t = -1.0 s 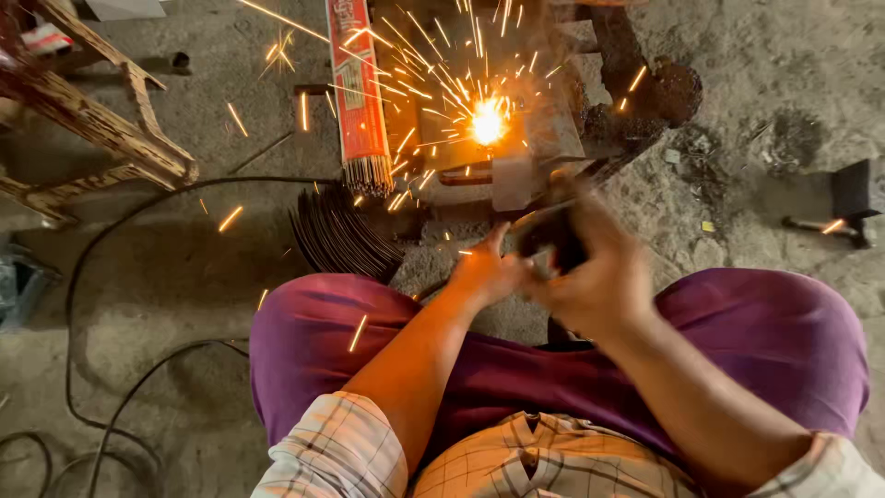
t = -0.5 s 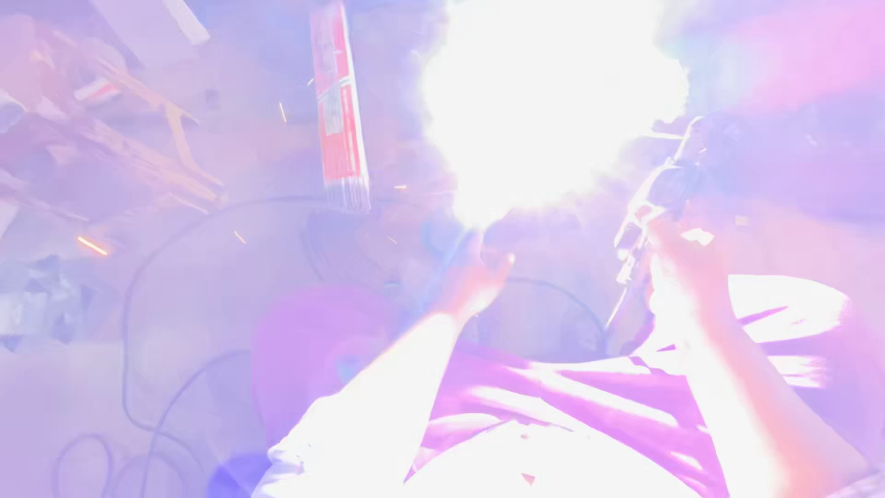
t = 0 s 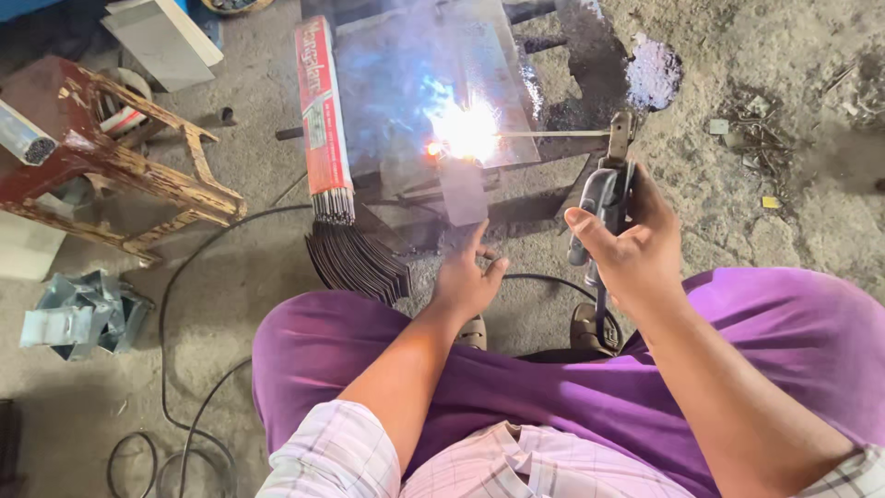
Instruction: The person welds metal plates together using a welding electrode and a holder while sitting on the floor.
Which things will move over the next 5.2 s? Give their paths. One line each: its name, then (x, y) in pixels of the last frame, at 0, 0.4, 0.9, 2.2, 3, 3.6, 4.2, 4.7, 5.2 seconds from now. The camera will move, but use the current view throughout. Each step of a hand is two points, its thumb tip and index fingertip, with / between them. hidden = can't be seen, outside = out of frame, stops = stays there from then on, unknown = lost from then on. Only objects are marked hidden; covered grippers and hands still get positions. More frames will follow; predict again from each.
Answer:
black electrode holder with welding rod: (606, 191) (608, 190) (611, 188) (603, 190) (606, 192) (613, 191) (733, 169) (672, 175) (638, 134)
square metal plate with bent strip handle: (440, 108) (444, 108) (449, 110) (450, 106) (445, 111) (451, 113) (446, 117) (443, 114) (446, 135)
left hand: (504, 262)/(484, 218) (505, 265)/(484, 221) (503, 264)/(483, 220) (498, 265)/(485, 230) (498, 256)/(479, 232) (493, 257)/(485, 247) (433, 215)/(476, 218) (438, 221)/(468, 223) (373, 217)/(406, 230)
right hand: (573, 213)/(596, 184) (577, 211)/(595, 185) (578, 209)/(596, 182) (568, 215)/(589, 190) (581, 231)/(598, 190) (585, 228)/(603, 185) (752, 149)/(722, 144) (694, 152)/(671, 159) (634, 162)/(655, 122)

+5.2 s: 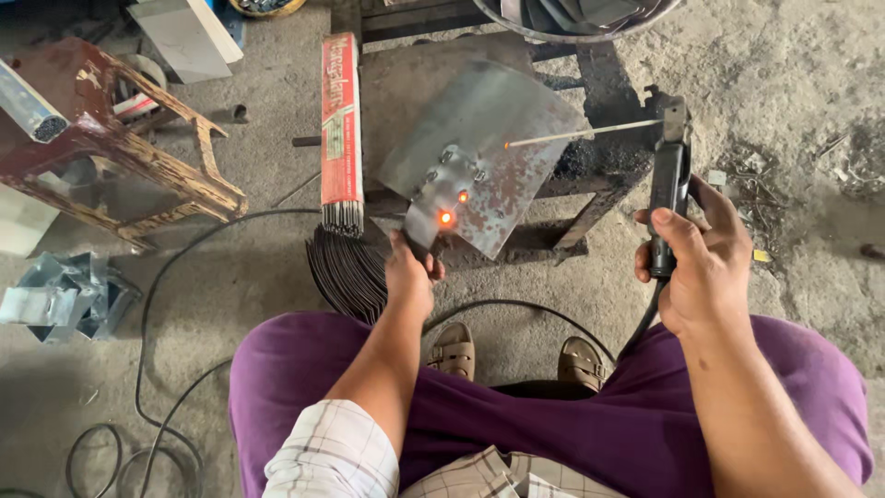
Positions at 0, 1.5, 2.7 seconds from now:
black electrode holder with welding rod: (669, 187) (616, 158) (612, 161)
square metal plate with bent strip handle: (473, 159) (501, 164) (499, 166)
left hand: (391, 230)/(422, 246) (389, 221)/(400, 227) (388, 221)/(399, 231)
right hand: (665, 214)/(686, 177) (608, 204)/(635, 154) (602, 202)/(626, 156)

